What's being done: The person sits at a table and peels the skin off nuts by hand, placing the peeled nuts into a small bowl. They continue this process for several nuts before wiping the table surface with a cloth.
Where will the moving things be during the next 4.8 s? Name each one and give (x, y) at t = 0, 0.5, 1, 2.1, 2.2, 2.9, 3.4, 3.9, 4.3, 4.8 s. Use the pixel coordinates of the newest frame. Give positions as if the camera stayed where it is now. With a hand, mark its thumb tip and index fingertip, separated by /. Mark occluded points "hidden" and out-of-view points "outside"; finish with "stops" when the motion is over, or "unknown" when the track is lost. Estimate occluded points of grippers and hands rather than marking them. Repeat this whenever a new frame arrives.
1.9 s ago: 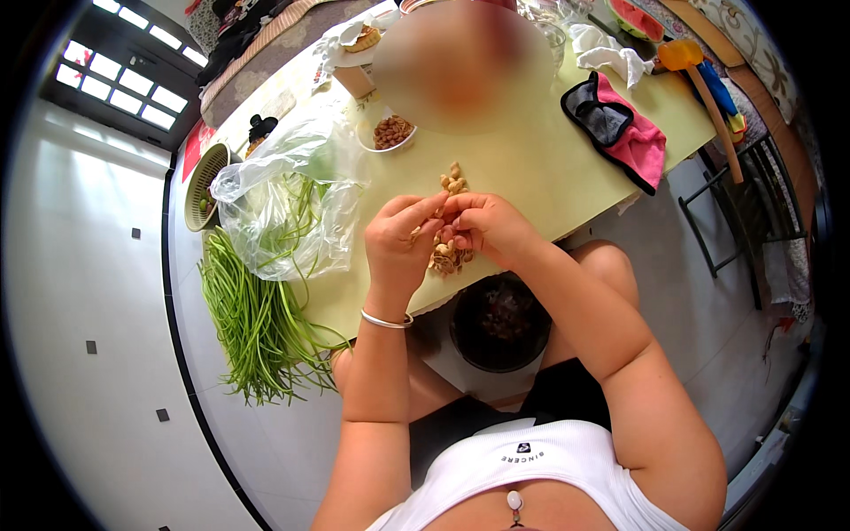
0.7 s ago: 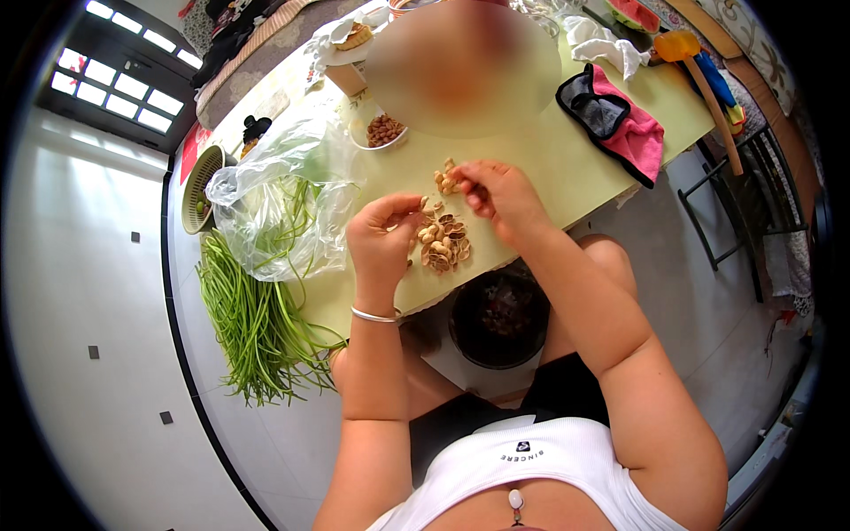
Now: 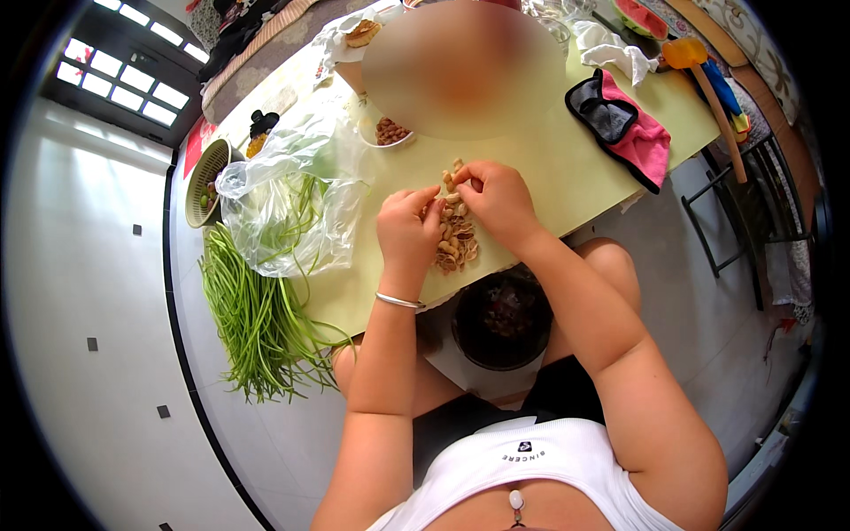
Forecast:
peanut in shell: (444, 192) (452, 188) (447, 198) (441, 206) (441, 205) (442, 211) (438, 207) (433, 208) (428, 205) (425, 205)
left hand: (440, 203)/(437, 192) (447, 198)/(444, 197) (450, 211)/(439, 199) (443, 216)/(441, 197) (440, 214)/(438, 196) (440, 219)/(438, 209) (425, 212)/(422, 199) (436, 214)/(432, 199) (429, 216)/(425, 199) (425, 214)/(420, 196)
right hand: (465, 186)/(461, 184) (465, 181)/(462, 185) (450, 201)/(449, 196) (447, 204)/(452, 207) (448, 203)/(451, 207) (450, 210)/(447, 213) (454, 204)/(446, 204) (454, 214)/(435, 208) (454, 205)/(435, 201) (451, 210)/(432, 207)

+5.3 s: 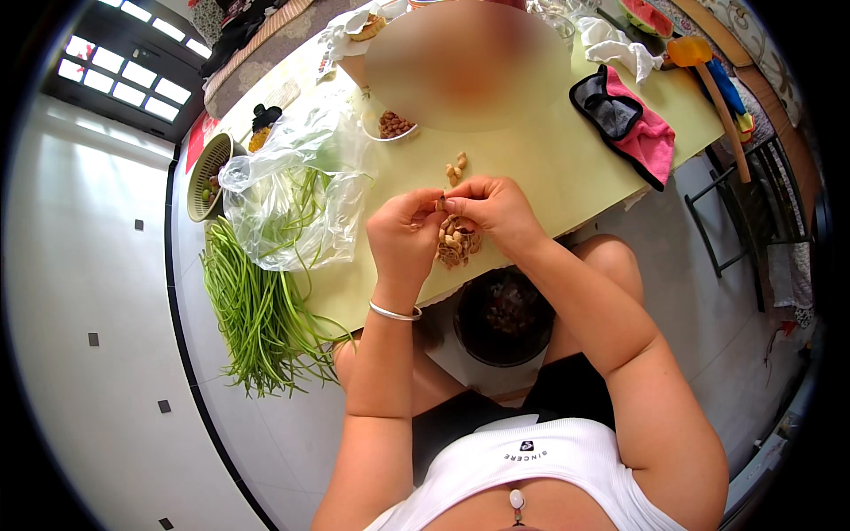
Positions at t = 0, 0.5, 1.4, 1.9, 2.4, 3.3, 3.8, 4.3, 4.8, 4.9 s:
peanut in shell: hidden hidden hidden hidden hidden (455, 184) (451, 200) (444, 207) (445, 199) (449, 195)
left hand: (440, 210)/(437, 193) (442, 219)/(441, 208) (443, 212)/(441, 196) (439, 206)/(432, 192) (437, 203)/(426, 198) (457, 192)/(449, 187) (449, 205)/(449, 196) (443, 212)/(439, 202) stops
right hand: (449, 202)/(444, 203) (451, 210)/(448, 214) (456, 191)/(446, 193) (457, 194)/(441, 194) (460, 189)/(441, 195) (465, 186)/(461, 188) (459, 197)/(457, 201) (448, 204)/(450, 208) (454, 194)/(452, 196) (457, 188)/(453, 189)

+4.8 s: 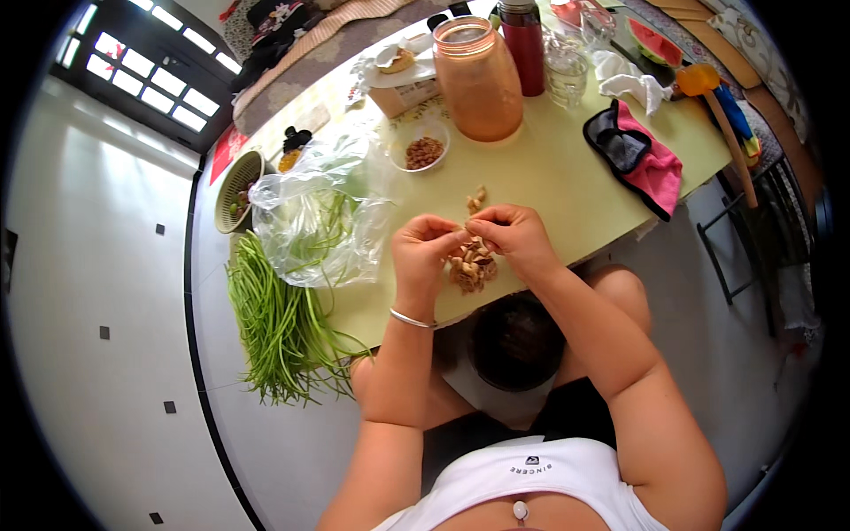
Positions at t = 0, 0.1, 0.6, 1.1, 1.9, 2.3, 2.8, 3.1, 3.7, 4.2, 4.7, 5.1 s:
peanut in shell: hidden hidden hidden hidden hidden hidden hidden hidden (468, 203) (469, 212) (467, 222) (466, 226)
left hand: (463, 232)/(455, 228) (462, 235)/(455, 230) (462, 228)/(456, 221) (464, 232)/(461, 221) (464, 235)/(460, 226) (459, 228)/(458, 220) (452, 224)/(457, 221) (467, 229)/(463, 219) (465, 221)/(465, 201) (466, 216)/(459, 209) (470, 229)/(458, 218) (470, 234)/(459, 219)
right hand: (473, 224)/(471, 226) (477, 218)/(473, 219) (473, 221)/(463, 220) (472, 223)/(469, 222) (473, 227)/(473, 229) (475, 219)/(472, 218) (473, 220)/(470, 219) (477, 218)/(470, 223) (501, 196)/(493, 202) (480, 214)/(477, 217) (474, 226)/(471, 220) (472, 229)/(472, 228)

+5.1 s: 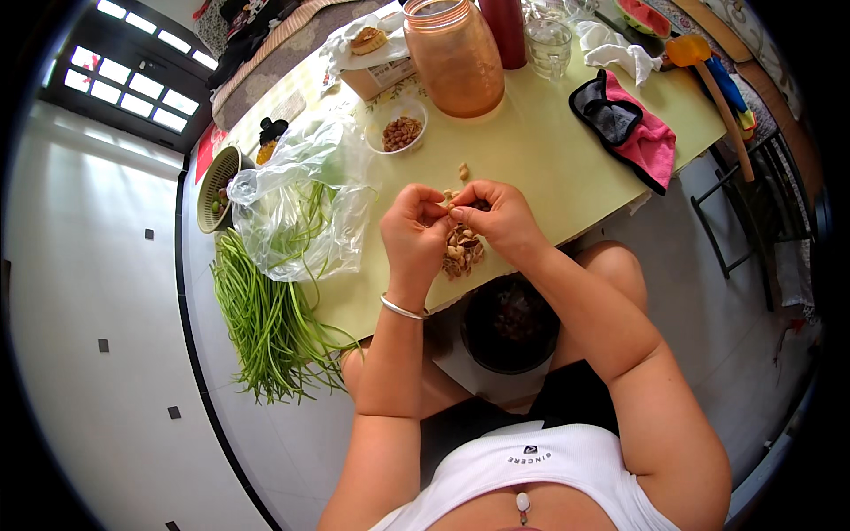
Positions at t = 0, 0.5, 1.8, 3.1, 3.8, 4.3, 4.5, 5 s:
peanut in shell: (448, 207) (448, 211) (450, 219) (430, 203) (430, 207) (431, 208) (430, 208) (444, 210)
left hand: (453, 216)/(440, 201) (446, 218)/(444, 209) (451, 227)/(444, 223) (433, 210)/(434, 196) (429, 210)/(426, 201) (429, 210)/(427, 202) (429, 210)/(426, 202) (444, 218)/(445, 208)

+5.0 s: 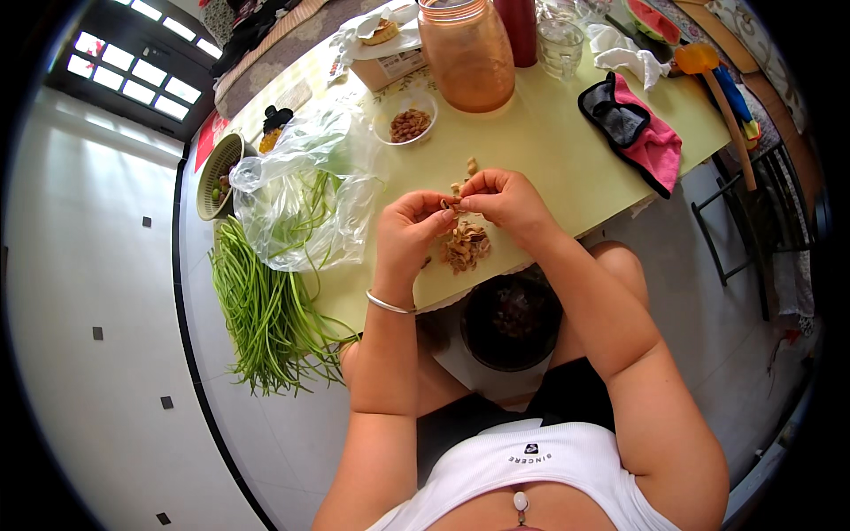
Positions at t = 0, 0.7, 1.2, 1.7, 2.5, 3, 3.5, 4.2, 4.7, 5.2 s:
peanut in shell: hidden hidden hidden hidden (452, 187) (468, 188) (460, 197) (455, 204) stops
left hand: (451, 211)/(452, 201) (449, 211)/(446, 197) (451, 218)/(449, 208) (448, 209)/(446, 197) (452, 194)/(448, 179) (461, 199)/(461, 183) (456, 206)/(455, 192) (455, 212)/(453, 206) (456, 214)/(453, 200) (457, 216)/(454, 198)
right hand: (466, 203)/(465, 199) (458, 203)/(456, 203) (461, 210)/(462, 214) (463, 202)/(464, 204) (479, 185)/(481, 187) (471, 187)/(467, 188) (466, 197)/(463, 197) (461, 203)/(460, 206) stops

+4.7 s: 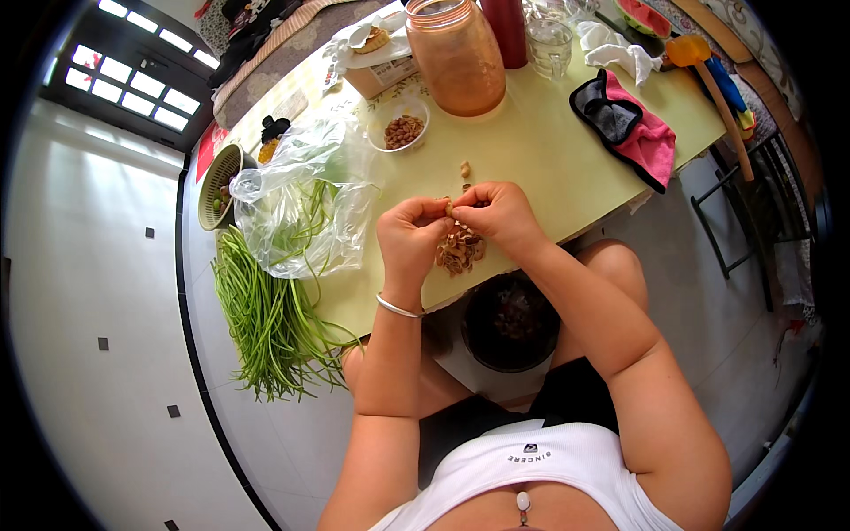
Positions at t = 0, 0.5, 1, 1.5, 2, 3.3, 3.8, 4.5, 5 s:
peanut in shell: hidden hidden hidden hidden hidden hidden (436, 188) (455, 195) (452, 201)
left hand: (450, 218)/(447, 204) (452, 220)/(448, 202) (448, 226)/(448, 216) (434, 209)/(430, 199) (447, 204)/(438, 195) (465, 196)/(460, 175) (423, 184)/(426, 181) (447, 198)/(447, 186) (446, 211)/(447, 198)
right hand: (455, 210)/(456, 211) (456, 205)/(455, 210) (455, 217)/(456, 220) (461, 198)/(458, 199) (457, 203)/(446, 205) (484, 167)/(474, 165) (533, 490)/(501, 489) (464, 192)/(461, 194) (459, 204)/(453, 205)

